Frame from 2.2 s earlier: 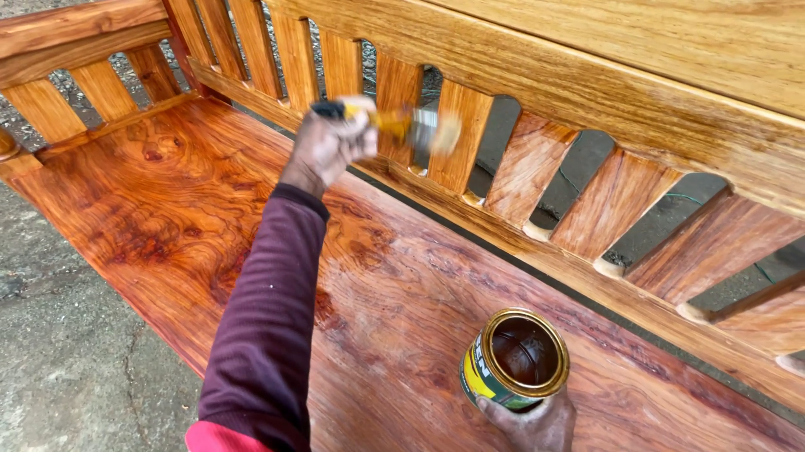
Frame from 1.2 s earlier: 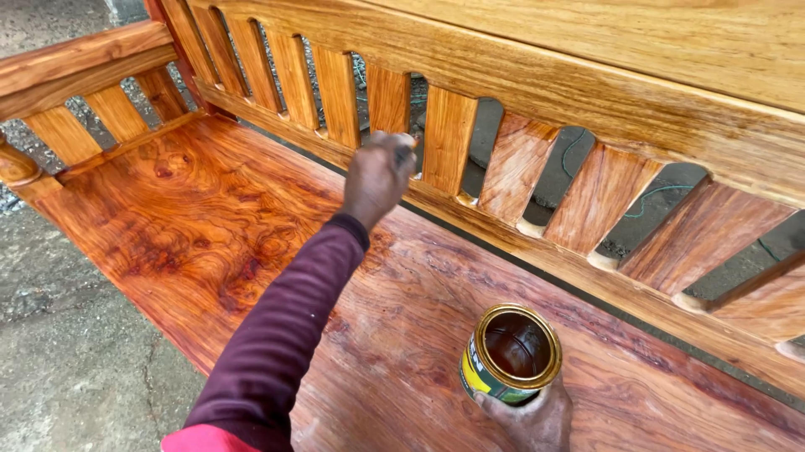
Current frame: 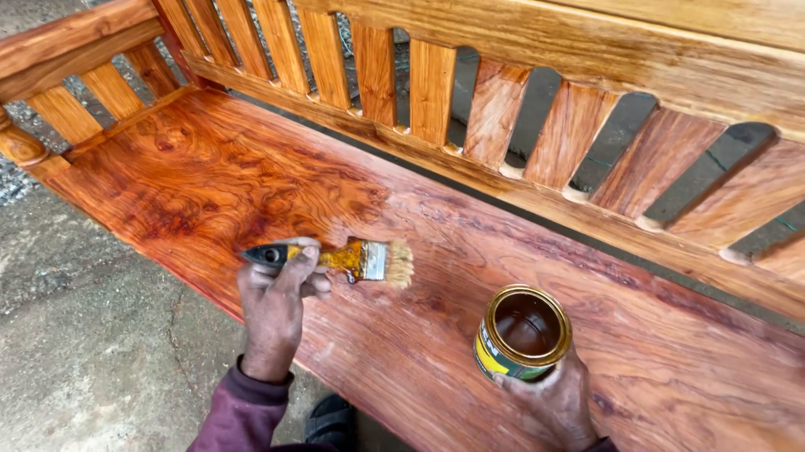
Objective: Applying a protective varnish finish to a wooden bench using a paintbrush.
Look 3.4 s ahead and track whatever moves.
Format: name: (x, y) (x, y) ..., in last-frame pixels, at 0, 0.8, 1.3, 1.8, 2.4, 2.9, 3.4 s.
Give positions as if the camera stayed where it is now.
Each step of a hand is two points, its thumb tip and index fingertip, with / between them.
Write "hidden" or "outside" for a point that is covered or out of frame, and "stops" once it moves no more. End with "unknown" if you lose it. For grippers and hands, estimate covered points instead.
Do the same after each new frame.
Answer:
yellow-handled paintbrush: (335, 259) (467, 314) (519, 345) (513, 339) (506, 348) (486, 338) (456, 333)
open green and yellow varnish can: (523, 334) (531, 358) (524, 369) (520, 373) (523, 382) (517, 372) (519, 365)
left hand: (307, 247)/(313, 243) (458, 305)/(454, 292) (515, 344)/(508, 342) (516, 344)/(510, 335) (514, 356)/(503, 339) (482, 329)/(482, 331) (418, 310)/(424, 313)
right hand: (497, 369)/(536, 326) (506, 401)/(547, 335) (496, 405)/(538, 339) (496, 402)/(532, 342) (494, 409)/(528, 345) (497, 407)/(539, 341) (498, 406)/(544, 338)

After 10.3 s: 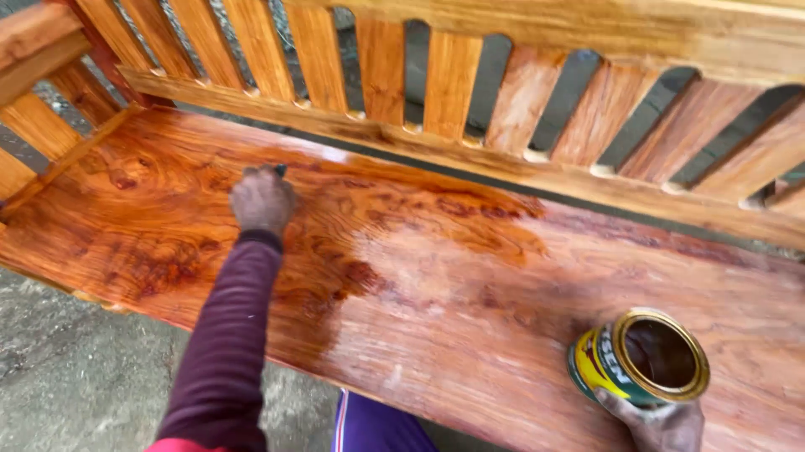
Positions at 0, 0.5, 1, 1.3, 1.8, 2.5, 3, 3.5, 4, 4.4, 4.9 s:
yellow-handled paintbrush: (278, 175) (540, 268) (324, 199) (482, 240) (484, 244) (463, 207) (453, 221) (429, 194) (464, 215) (301, 187) (527, 279)
open green and yellow varnish can: hidden (631, 386) (598, 372) (592, 373) (592, 372) (583, 370) (586, 371) (573, 374) (580, 378) (580, 372) (604, 385)
left hand: (288, 173)/(283, 182) (534, 250)/(523, 250) (328, 205)/(325, 211) (482, 237)/(482, 240) (480, 229)/(474, 231) (461, 211)/(461, 217) (450, 205)/(446, 205) (427, 195)/(424, 196) (459, 198)/(455, 198) (304, 190)/(295, 191) (516, 261)/(514, 261)

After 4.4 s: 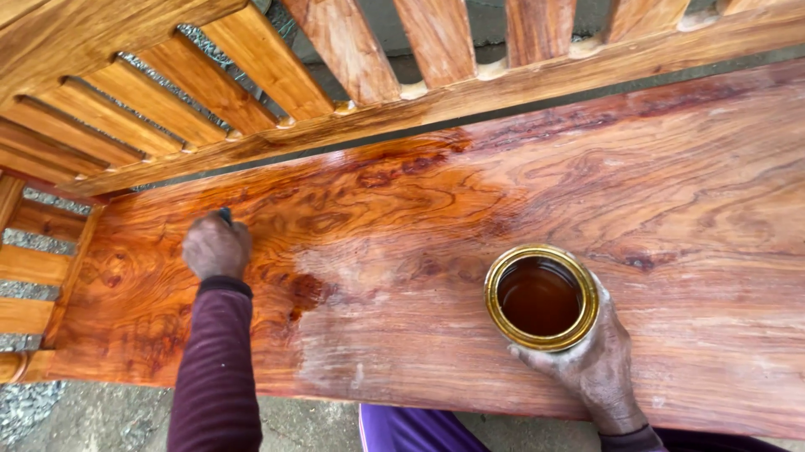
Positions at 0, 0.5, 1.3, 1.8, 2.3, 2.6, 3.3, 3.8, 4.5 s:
yellow-handled paintbrush: (226, 218) (461, 216) (363, 230) (345, 249) (286, 229) (457, 186) (228, 241) (487, 200) (309, 245)
open green and yellow varnish can: (541, 298) (566, 305) (571, 299) (574, 299) (567, 298) (571, 296) (566, 296) (574, 295) (571, 301)
left hand: (230, 220)/(223, 225) (440, 202)/(440, 202) (368, 226)/(370, 233) (320, 238)/(321, 241) (288, 227)/(286, 234) (455, 183)/(456, 192) (227, 232)/(223, 238) (478, 192)/(472, 196) (317, 240)/(314, 256)
right hand: (513, 346)/(579, 271) (527, 348)/(583, 280) (533, 345)/(594, 281) (534, 344)/(590, 282) (532, 344)/(588, 281) (533, 342)/(589, 280) (530, 341)/(586, 281) (534, 341)/(592, 282) (530, 351)/(582, 287)

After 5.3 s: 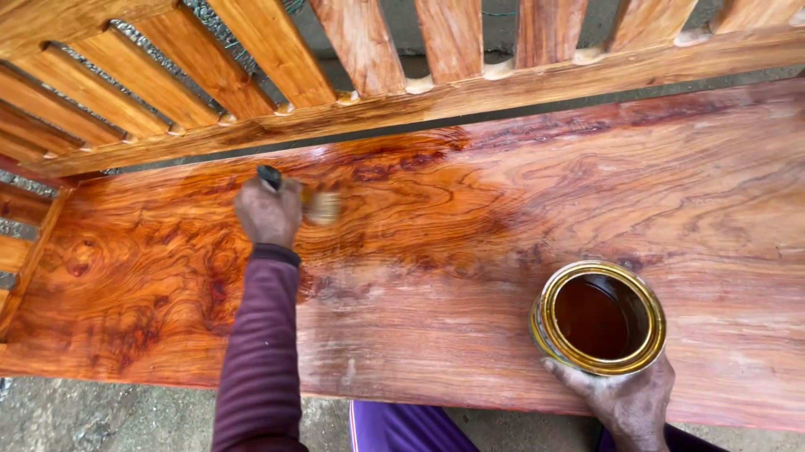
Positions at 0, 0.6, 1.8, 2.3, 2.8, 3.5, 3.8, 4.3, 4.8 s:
yellow-handled paintbrush: (297, 195) (440, 150) (293, 261) (404, 275) (205, 330) (419, 320) (402, 361) (615, 376) (583, 360)
open green and yellow varnish can: (597, 319) (606, 320) (651, 282) (632, 266) (626, 285) (613, 319) (609, 335) (594, 354) (596, 359)
left hand: (293, 178)/(287, 182) (429, 135)/(426, 137) (281, 252)/(279, 253) (404, 277)/(399, 294) (199, 314)/(201, 317) (426, 319)/(412, 316) (388, 362)/(365, 362) (610, 392)/(598, 386) (596, 367)/(577, 355)
right hand: (552, 360)/(611, 309) (555, 366)/(608, 316) (638, 311)/(685, 267) (602, 276)/(641, 231) unknown

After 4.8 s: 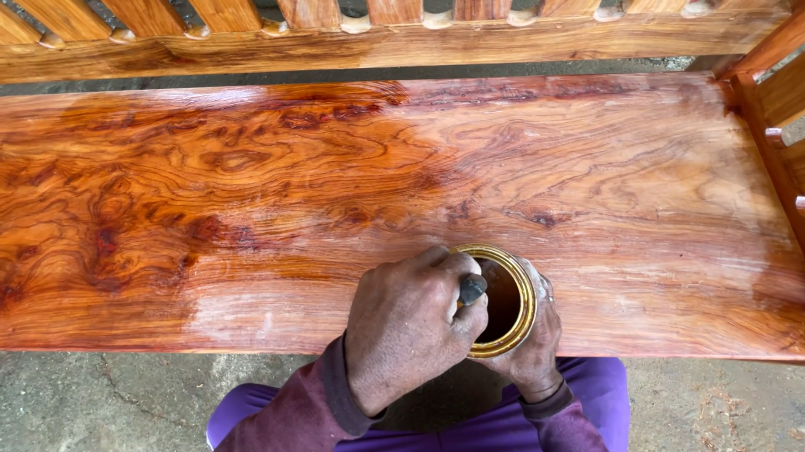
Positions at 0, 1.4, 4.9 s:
yellow-handled paintbrush: (470, 291) (395, 282) (379, 317)
left hand: (480, 297)/(466, 288) (348, 272)/(356, 270) (401, 328)/(391, 329)

